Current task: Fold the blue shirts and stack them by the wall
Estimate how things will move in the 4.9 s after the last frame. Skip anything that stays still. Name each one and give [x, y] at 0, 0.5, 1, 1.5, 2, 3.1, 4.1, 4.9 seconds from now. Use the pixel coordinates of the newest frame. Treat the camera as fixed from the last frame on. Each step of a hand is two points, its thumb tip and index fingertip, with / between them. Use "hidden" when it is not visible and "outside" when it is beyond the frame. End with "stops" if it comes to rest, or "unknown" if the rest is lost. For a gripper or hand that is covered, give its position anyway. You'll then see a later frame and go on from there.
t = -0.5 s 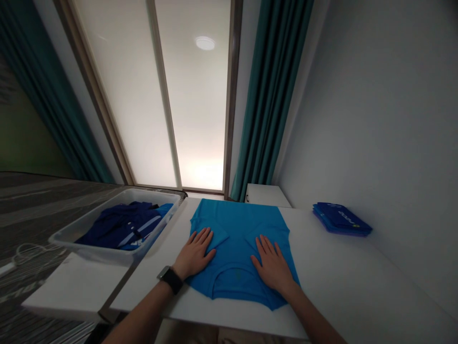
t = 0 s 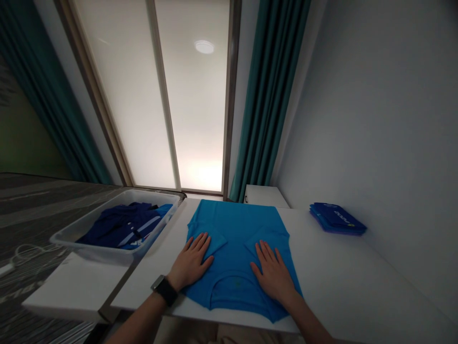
light blue T-shirt: [237, 247] [237, 251] [236, 251] [237, 251] [237, 252] [237, 257] [236, 250] [237, 243]
left hand: [212, 258]/[212, 237] [210, 266]/[210, 244] [212, 244]/[213, 229] [208, 241]/[209, 228] [208, 242]/[209, 228] [208, 248]/[209, 233] [215, 229]/[216, 220] [200, 200]/[198, 203]
right hand: [250, 262]/[256, 244] [250, 271]/[256, 250] [255, 250]/[258, 236] stops

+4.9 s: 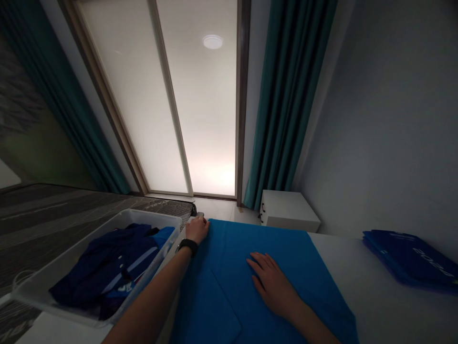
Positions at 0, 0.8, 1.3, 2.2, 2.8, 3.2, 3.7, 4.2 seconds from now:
right hand: [252, 274]/[245, 260] [253, 275]/[245, 260] [252, 275]/[245, 261] [254, 273]/[247, 260] [302, 244]/[297, 242] [310, 233]/[308, 234] [301, 229]/[304, 227] [298, 255]/[294, 247]

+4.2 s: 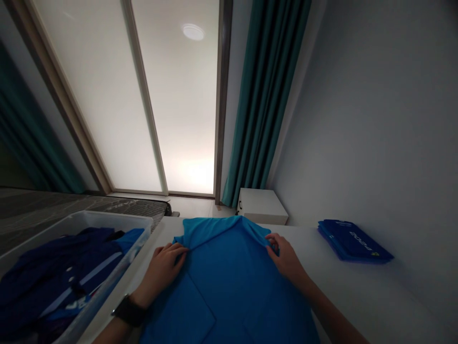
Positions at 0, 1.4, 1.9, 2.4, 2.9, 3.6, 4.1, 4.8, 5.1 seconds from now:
light blue T-shirt: [231, 285] [228, 282] [230, 277] [232, 277] [232, 277] [232, 280] [232, 279] [232, 275] [231, 274]
left hand: [185, 253]/[190, 252] [185, 255]/[188, 259] [172, 238]/[179, 235] [183, 221]/[185, 223] [190, 218]/[186, 222] [191, 229]/[192, 227] [183, 230]/[188, 225] [187, 228]/[186, 230] [188, 228]/[187, 232]
right hand: [268, 246]/[265, 239] [204, 252]/[195, 244] [198, 258]/[192, 249] stops

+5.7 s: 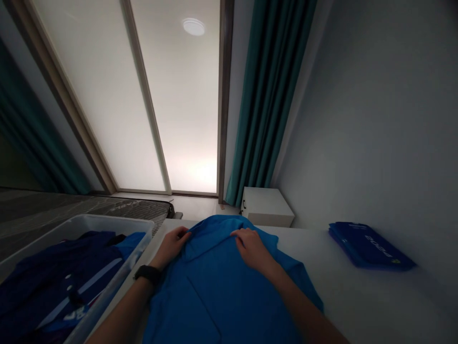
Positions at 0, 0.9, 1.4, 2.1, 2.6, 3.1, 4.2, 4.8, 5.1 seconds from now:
light blue T-shirt: [233, 285] [234, 284] [235, 279] [238, 272] [238, 283] [236, 283] [236, 291] [238, 295] [238, 296]
left hand: [194, 233]/[192, 236] [192, 231]/[189, 234] [188, 211]/[187, 213] [191, 191]/[189, 192] [180, 209]/[181, 214] unknown
right hand: [238, 237]/[230, 236] [276, 237]/[275, 237] [289, 221]/[287, 221] [290, 208]/[289, 206] [295, 227]/[294, 227] [295, 247]/[293, 249] [304, 264]/[303, 266] [301, 267]/[298, 265] [301, 267]/[298, 263]

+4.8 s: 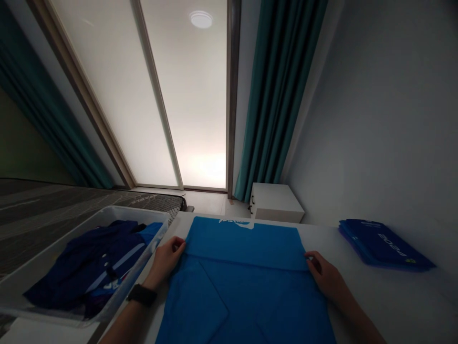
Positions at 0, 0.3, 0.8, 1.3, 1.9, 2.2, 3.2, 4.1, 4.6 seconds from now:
light blue T-shirt: [245, 281] [245, 281] [243, 282] [242, 283] [242, 283] [241, 281] [238, 265] stops
right hand: [307, 260]/[304, 258] [306, 260]/[304, 256] [313, 256]/[307, 254] [310, 258]/[305, 253] [299, 258]/[294, 253] [253, 262]/[246, 264] [197, 220]/[196, 223] [200, 218]/[195, 217] [189, 246]/[190, 245]

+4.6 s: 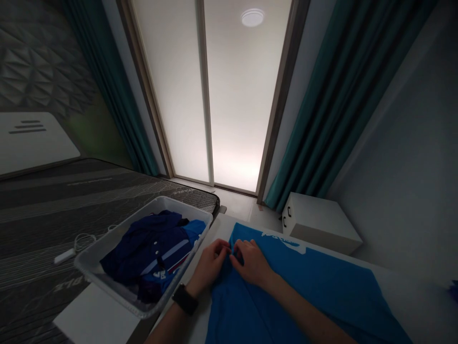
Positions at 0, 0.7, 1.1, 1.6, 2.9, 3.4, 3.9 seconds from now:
left hand: [228, 248]/[231, 249] [233, 228]/[236, 223] [235, 221]/[236, 224] [234, 222]/[236, 224] [218, 264]/[218, 269] [215, 271]/[214, 277] [215, 267]/[214, 273]
right hand: [232, 254]/[234, 253] [255, 237]/[253, 230] [254, 236]/[252, 231] [235, 267]/[224, 264] [237, 271]/[228, 274] stops

